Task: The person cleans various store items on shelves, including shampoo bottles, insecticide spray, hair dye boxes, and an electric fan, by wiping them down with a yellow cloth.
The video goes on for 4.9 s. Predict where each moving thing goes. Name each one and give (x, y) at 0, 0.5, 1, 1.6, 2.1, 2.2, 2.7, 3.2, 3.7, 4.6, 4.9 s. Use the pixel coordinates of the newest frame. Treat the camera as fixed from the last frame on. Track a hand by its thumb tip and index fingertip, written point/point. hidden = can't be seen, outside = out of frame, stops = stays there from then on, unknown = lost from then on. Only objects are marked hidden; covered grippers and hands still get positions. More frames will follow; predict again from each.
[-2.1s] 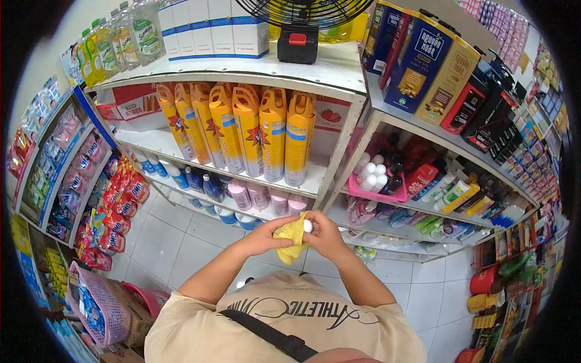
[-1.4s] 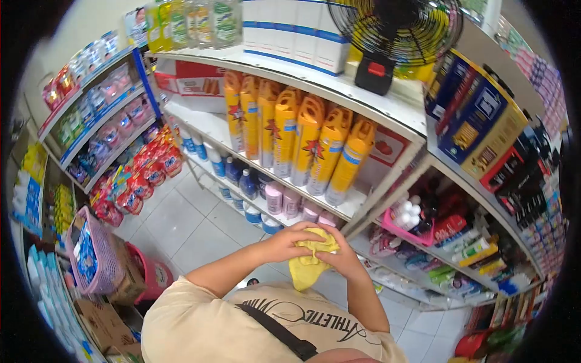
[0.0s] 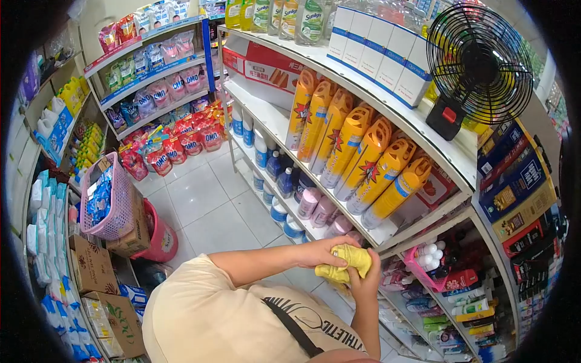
yellow cloth: (346, 263) (344, 271) (350, 264) (346, 264) (348, 270) (349, 272) (350, 266) (338, 269) (336, 269) (340, 255) (345, 246)
white roll-on deodorant bottle: (341, 260) (338, 260) hidden hidden hidden hidden hidden hidden (340, 253) (333, 264) (354, 259)
left hand: (347, 264)/(360, 249) (346, 249)/(357, 247) (348, 265)/(361, 250) (347, 262)/(357, 245) (348, 274)/(360, 252) (347, 277)/(359, 259) (349, 261)/(360, 253) (347, 255)/(348, 257) (340, 240)/(352, 248) (335, 248)/(336, 250) (339, 256)/(340, 246)
right hand: (350, 267)/(368, 249) (363, 269)/(368, 252) (351, 269)/(372, 250) (352, 269)/(365, 253) (362, 266)/(365, 258) (363, 265)/(365, 261) (347, 270)/(366, 258) (362, 259)/(355, 264) (345, 270)/(359, 262) (329, 270)/(341, 259) (346, 260)/(355, 254)

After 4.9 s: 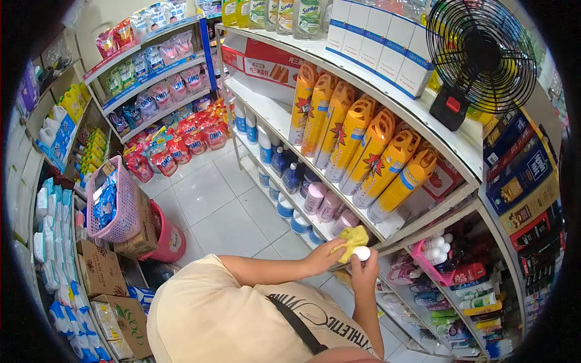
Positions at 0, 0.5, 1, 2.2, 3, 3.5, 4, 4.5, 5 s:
yellow cloth: (351, 241) (340, 272) (364, 249) (353, 258) (350, 249) (330, 261) (324, 267) (327, 268) (347, 251)
white roll-on deodorant bottle: (360, 254) (344, 267) hidden (343, 277) (373, 261) (460, 228) hidden hidden hidden
left hand: (345, 251)/(346, 241) (353, 252)/(357, 256) (357, 269)/(366, 248) (354, 261)/(362, 250) (352, 246)/(357, 238) (334, 259)/(331, 254) (331, 260)/(334, 251) (333, 258)/(330, 252) (335, 230)/(341, 234)
right hand: (352, 256)/(361, 249) (348, 268)/(353, 261) (369, 252)/(370, 241) (349, 277)/(350, 266) (371, 268)/(383, 257) (456, 230)/(463, 232) (447, 215)/(453, 212) (470, 211)/(479, 202) (479, 243)/(480, 240)

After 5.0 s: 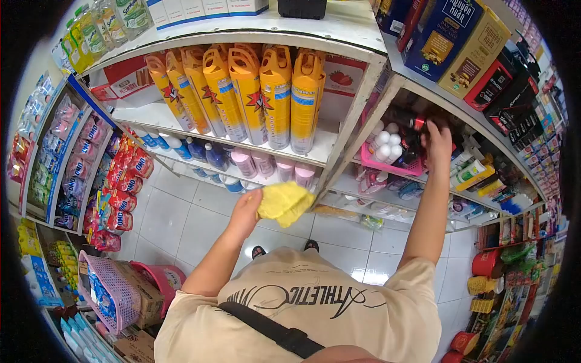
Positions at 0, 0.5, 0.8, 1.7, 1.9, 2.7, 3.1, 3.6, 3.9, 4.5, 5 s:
yellow cloth: (285, 202) (312, 211) (307, 221) (291, 207) (291, 233) (266, 181) (258, 176) (288, 206) (309, 219) (281, 182) (292, 193)
black spray bottle with red band: (407, 119) (303, 234) (299, 236) (305, 204) (289, 223) (284, 201) (291, 201) (312, 215) (308, 215) (298, 215) (306, 208)
left hand: (258, 191)/(270, 190) (297, 208)/(312, 204) (310, 233)/(319, 205) (297, 222)/(294, 185) (281, 221)/(298, 204) (285, 191)/(276, 170) (278, 185)/(262, 164) (290, 227)/(295, 203) (312, 241)/(321, 207) (298, 204)/(280, 174) (313, 216)/(308, 186)
right hand: (430, 120)/(430, 117) (332, 205)/(331, 198) (322, 210)/(321, 201) (302, 203)/(306, 191) (307, 216)/(307, 195) (301, 216)/(320, 189) (294, 227)/(300, 201) (322, 224)/(323, 208) (310, 229)/(306, 212) (291, 240)/(298, 212) (295, 238)/(295, 220)

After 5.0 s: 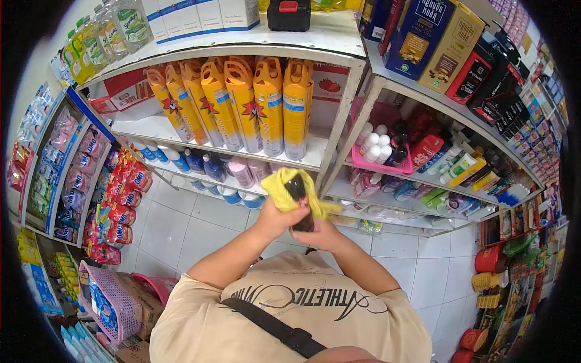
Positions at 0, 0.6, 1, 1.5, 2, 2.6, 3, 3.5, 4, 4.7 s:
yellow cloth: (287, 191) (280, 188) (302, 207) (292, 193) (275, 205) (271, 214) (295, 213) (328, 226) (383, 264) (434, 272)
black spray bottle with red band: (300, 205) (294, 194) (305, 221) (298, 219) (403, 156) hidden hidden hidden hidden hidden
left hand: (307, 211)/(301, 184) (301, 206)/(292, 175) (311, 228)/(315, 204) (294, 193)/(303, 193) (284, 214)/(276, 205) (274, 220)/(270, 218) (291, 210)/(292, 205) (331, 217)/(334, 218) (408, 187)/(416, 165) (445, 162)/(447, 141)
right hand: (292, 234)/(291, 218) (310, 205)/(314, 186) (309, 219)/(311, 190) (295, 232)/(298, 210) (393, 160)/(414, 152) (394, 108)/(397, 92) (399, 108)/(398, 99) (332, 229)/(343, 208) (387, 266)/(395, 259) (440, 272)/(443, 265)

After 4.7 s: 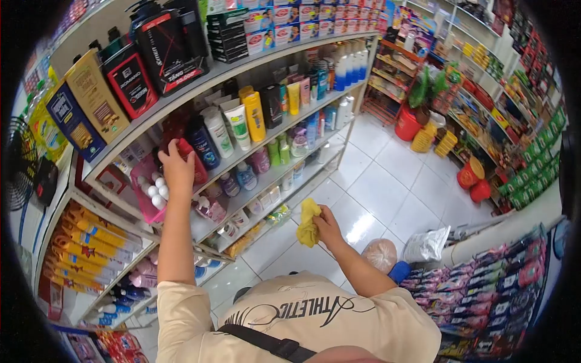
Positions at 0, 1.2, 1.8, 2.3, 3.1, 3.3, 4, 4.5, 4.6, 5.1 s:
yellow cloth: (309, 223) (245, 239) (226, 253) (222, 261) (255, 240) (257, 239) (257, 229) (266, 217) (264, 201) (225, 180)
red shampoo bottle: (192, 161) (238, 239) (216, 246) (210, 258) (257, 230) (260, 229) (261, 220) (260, 185) (254, 181) (220, 155)
left hand: (191, 154)/(175, 140) (236, 220)/(226, 204) (203, 244)/(187, 223) (198, 253)/(184, 232) (48, 182)/(41, 194) (48, 180)/(39, 197) (122, 212)/(99, 198) (241, 214)/(243, 185) (240, 210)/(238, 185) (215, 179)/(211, 158)
right hand: (313, 218)/(311, 209) (239, 234)/(239, 209) (217, 247)/(207, 218) (214, 276)/(197, 230) (250, 245)/(254, 212) (253, 242)/(257, 211) (252, 232)/(260, 201) (252, 224)/(268, 187) (250, 206)/(265, 171) (217, 181)/(230, 144)

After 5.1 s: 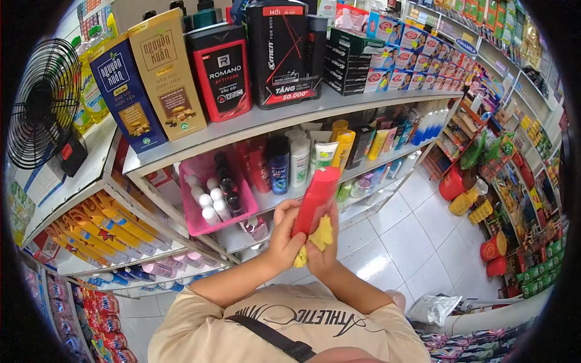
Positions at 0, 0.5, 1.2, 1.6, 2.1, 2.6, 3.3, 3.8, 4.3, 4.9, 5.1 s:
yellow cloth: (318, 238) (312, 213) (326, 196) (306, 209) (310, 215) (328, 213) (326, 214) (331, 215) (331, 216) stops
red shampoo bottle: (315, 203) (295, 175) (307, 195) (301, 223) (269, 184) (263, 180) (273, 193) stops
left hand: (309, 234)/(305, 206) (294, 196)/(281, 172) (305, 208)/(304, 187) (320, 218)/(293, 194) (276, 197)/(266, 183) (260, 183)/(249, 168) (282, 162)/(284, 140) (284, 161)/(281, 142) (285, 161)/(281, 143) (289, 161)/(283, 142) (297, 156)/(292, 136)
right hand: (309, 236)/(333, 198) (304, 217)/(313, 179) (318, 206)/(319, 166) (306, 204)/(292, 206) (309, 201)/(303, 202) (330, 198)/(325, 196) (327, 199)/(321, 197) (333, 200)/(327, 198) (334, 202)/(328, 200) stops

